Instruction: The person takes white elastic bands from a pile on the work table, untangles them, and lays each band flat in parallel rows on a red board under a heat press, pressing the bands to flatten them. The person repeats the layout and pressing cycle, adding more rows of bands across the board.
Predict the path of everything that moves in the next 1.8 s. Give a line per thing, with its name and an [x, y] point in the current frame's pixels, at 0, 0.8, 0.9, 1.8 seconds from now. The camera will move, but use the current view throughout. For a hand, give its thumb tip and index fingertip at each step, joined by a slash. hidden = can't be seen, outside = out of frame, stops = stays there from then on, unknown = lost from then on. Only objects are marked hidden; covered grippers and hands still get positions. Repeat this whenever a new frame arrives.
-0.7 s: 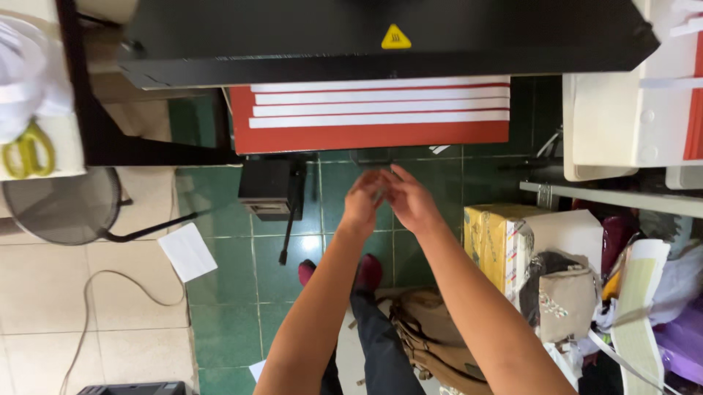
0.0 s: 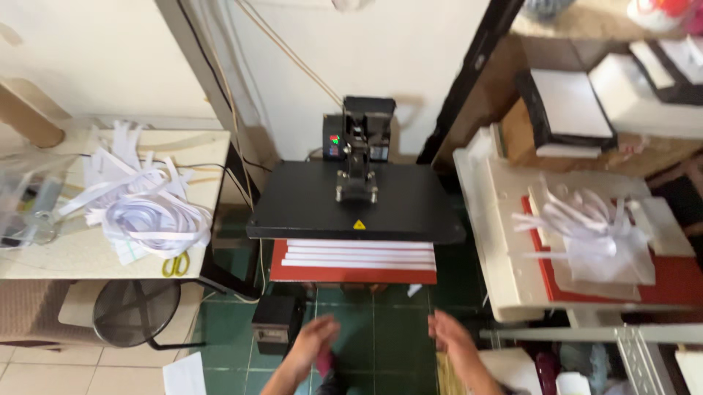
black heat press lever handle: [369, 106] [377, 122] [377, 149] [370, 299]
black heat press upper platen: [356, 202] [360, 198] [359, 206] [351, 235]
left hand: [331, 326]/[332, 317] [385, 141]/[379, 122] [386, 163]/[377, 146] [378, 296]/[371, 294]
right hand: [435, 325]/[432, 310] [402, 106]/[389, 125] [395, 128]/[386, 137] [374, 232]/[370, 258]

